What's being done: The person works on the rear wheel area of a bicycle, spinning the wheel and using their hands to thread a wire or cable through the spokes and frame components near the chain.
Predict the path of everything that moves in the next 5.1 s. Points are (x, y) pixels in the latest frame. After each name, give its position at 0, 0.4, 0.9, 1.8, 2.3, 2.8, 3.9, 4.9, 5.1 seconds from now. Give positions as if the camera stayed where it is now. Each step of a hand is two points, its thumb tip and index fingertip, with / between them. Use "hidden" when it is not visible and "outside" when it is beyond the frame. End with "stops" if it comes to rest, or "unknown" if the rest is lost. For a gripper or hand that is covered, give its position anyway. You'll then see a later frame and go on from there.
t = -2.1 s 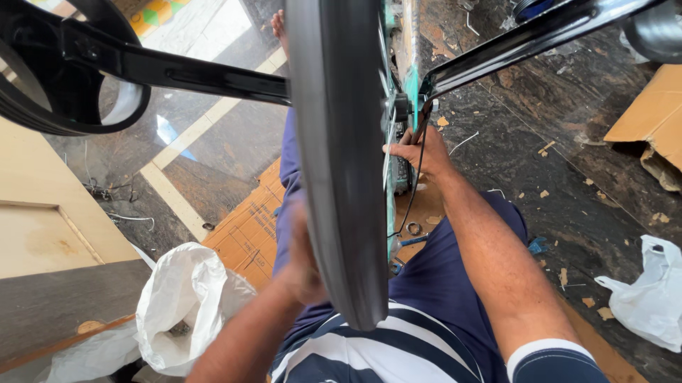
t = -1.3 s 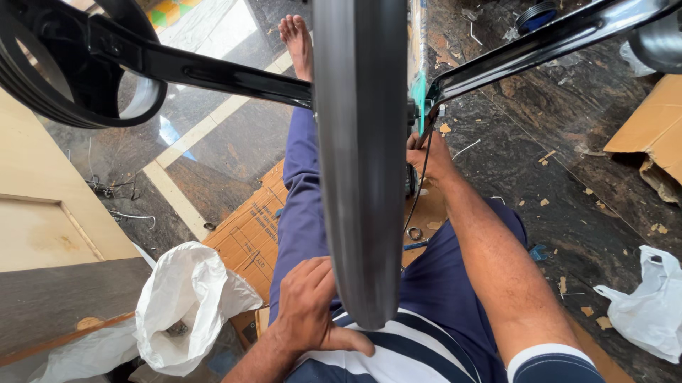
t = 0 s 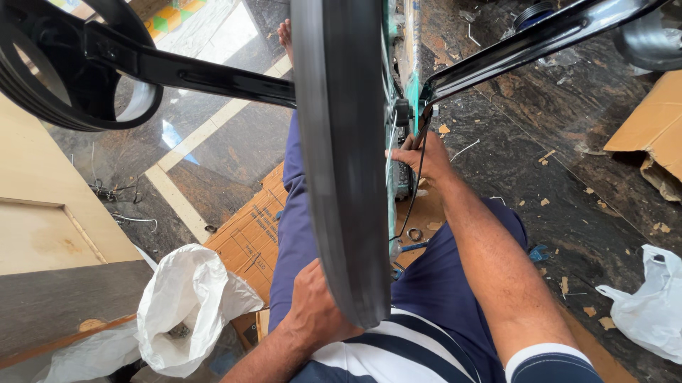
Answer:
bicycle rear wheel with black knobby tire: (345, 138) (347, 139) (343, 136) (387, 144) (468, 139) (456, 146) (428, 143) (416, 143) (418, 142)
small ring-shaped metal spoke wrench: (415, 234) (415, 234) (415, 234) hidden hidden (393, 219) (379, 231) stops
left hand: (369, 296)/(369, 280) (394, 319)/(370, 275) (339, 254)/(346, 238) (391, 222)/(392, 199) (389, 193)/(387, 182) (387, 196)/(385, 185) (377, 202)/(366, 162) (368, 209)/(370, 170) (370, 210)/(370, 169)
right hand: (391, 156)/(403, 158) (392, 156)/(403, 158) (411, 168)/(417, 154) (424, 214)/(425, 212) (437, 218)/(430, 201) (413, 225)/(413, 205) (399, 215)/(397, 206) (403, 222)/(399, 217) (393, 224)/(391, 215)

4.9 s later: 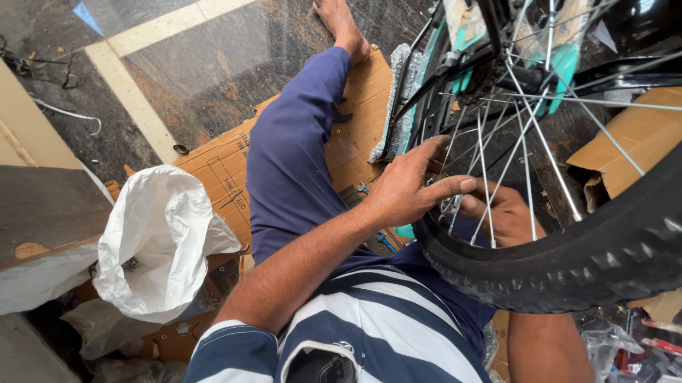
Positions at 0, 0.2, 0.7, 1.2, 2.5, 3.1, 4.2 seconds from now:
left hand: (468, 185)/(446, 140) (469, 186)/(446, 139) (469, 189)/(446, 143) (454, 170)/(452, 150) (461, 175)/(447, 146) (461, 178)/(449, 144) (464, 186)/(452, 151)
right hand: (463, 201)/(449, 193) (453, 200)/(445, 190) (444, 212)/(456, 202) (454, 198)/(453, 185) (450, 203)/(451, 194) (463, 196)/(468, 183) (445, 205)/(448, 195)

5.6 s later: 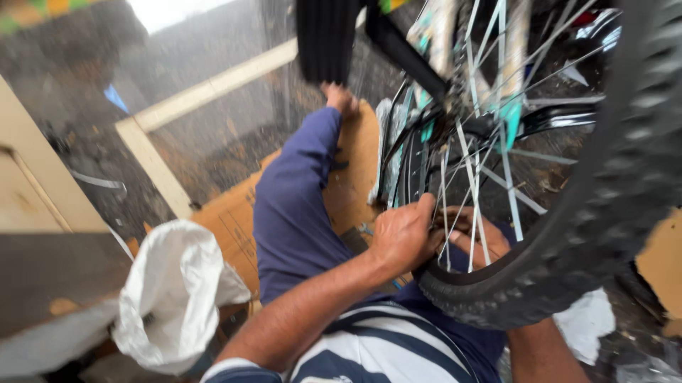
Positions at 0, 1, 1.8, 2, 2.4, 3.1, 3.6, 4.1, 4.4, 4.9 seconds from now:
bicycle rear wheel with black knobby tire: (533, 149) outside outside outside outside outside outside (665, 119) stops
left hand: (446, 236)/(427, 216) (373, 318)/(375, 222) (355, 271)/(356, 216) (353, 269)/(355, 218) (353, 267)/(356, 223) (351, 260)/(359, 229) (349, 256)/(359, 233) (353, 214)/(360, 210) (374, 169)/(368, 158) (391, 117)/(381, 111)
right hand: (452, 234)/(445, 214) (432, 189)/(440, 171) (412, 157)/(419, 158) (414, 156)/(421, 159) (414, 153)/(425, 159) (411, 152)/(421, 159) (410, 153)/(420, 158) (499, 204)/(510, 197) (520, 256)/(526, 260) (527, 265)/(532, 269)

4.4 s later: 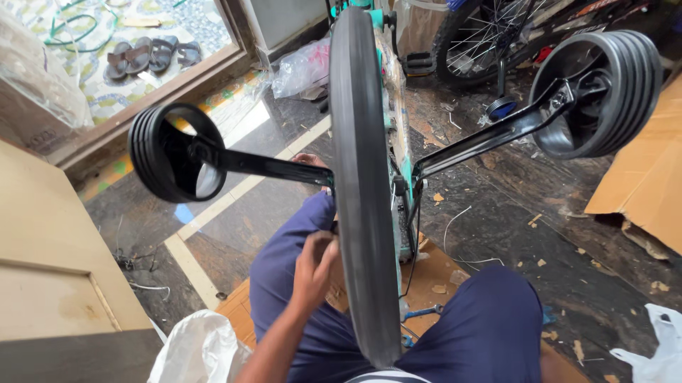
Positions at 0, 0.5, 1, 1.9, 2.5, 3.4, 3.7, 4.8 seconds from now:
bicycle rear wheel with black knobby tire: (364, 186) (364, 186) (364, 186) (371, 204) (450, 180) (452, 178) (452, 178) (433, 184)
left hand: (333, 246)/(331, 237) (358, 199)/(352, 195) (374, 204)/(365, 198) (377, 223)/(365, 219) stops
right hand: (558, 306)/(574, 311) (570, 317)/(583, 321) (551, 290)/(562, 277) (446, 172)/(448, 146) (481, 329)/(478, 307) (478, 335)/(469, 324) (476, 335)/(470, 325) (407, 365)/(415, 344)

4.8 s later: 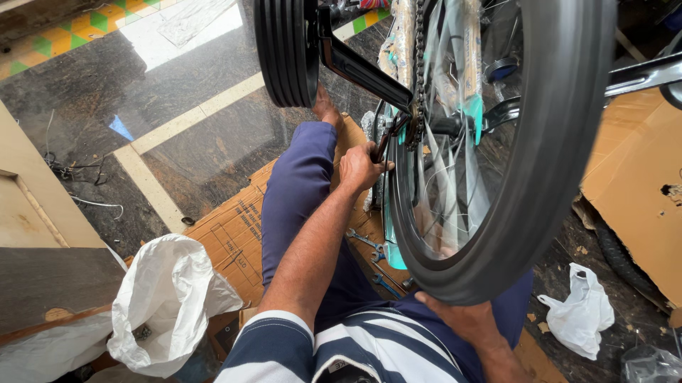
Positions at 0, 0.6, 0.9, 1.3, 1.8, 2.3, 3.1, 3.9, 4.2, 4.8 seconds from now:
bicycle rear wheel with black knobby tire: (497, 128) (500, 127) (500, 127) (498, 128) (498, 128) (502, 128) (499, 126) (297, 159) (225, 185) (270, 189)
small ring-shaped metal spoke wrench: hidden hidden hidden hidden hidden hidden hidden hidden (505, 235) (538, 254)
left hand: (394, 166)/(379, 161) (393, 164)/(377, 159) (393, 163)/(378, 160) (394, 165)/(378, 161) (394, 164)/(378, 160) (394, 165)/(378, 160) (395, 165)/(379, 161) (332, 212)/(327, 207) (329, 217)/(323, 209) (342, 211)/(337, 196)
right hand: (420, 298)/(431, 280) (409, 303)/(428, 280) (407, 301)/(422, 280) (407, 293)/(421, 278) (410, 294)/(422, 279) (410, 292)/(426, 274) (406, 289)/(418, 271) (472, 225)/(409, 191) (506, 178)/(508, 173) (520, 251)/(519, 253)

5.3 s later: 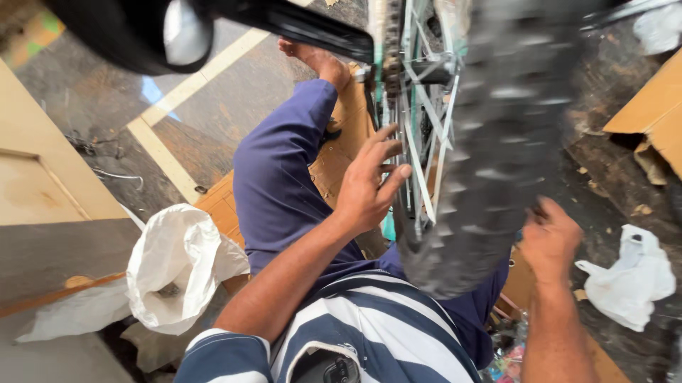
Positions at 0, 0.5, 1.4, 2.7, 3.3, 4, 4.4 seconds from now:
bicycle rear wheel with black knobby tire: (480, 128) (539, 123) (521, 129) stops
small ring-shaped metal spoke wrench: (501, 220) (455, 191) (449, 195) (456, 200) (454, 198) (448, 200) (445, 200)
left hand: (405, 168)/(399, 143) (458, 175)/(443, 141) (451, 179)/(436, 150) stops
right hand: (526, 208)/(532, 199) (463, 191)/(458, 174) (455, 193)/(456, 177) (454, 194)/(453, 183) (464, 191)/(457, 184) (446, 197)/(449, 185) (436, 212)/(444, 182)

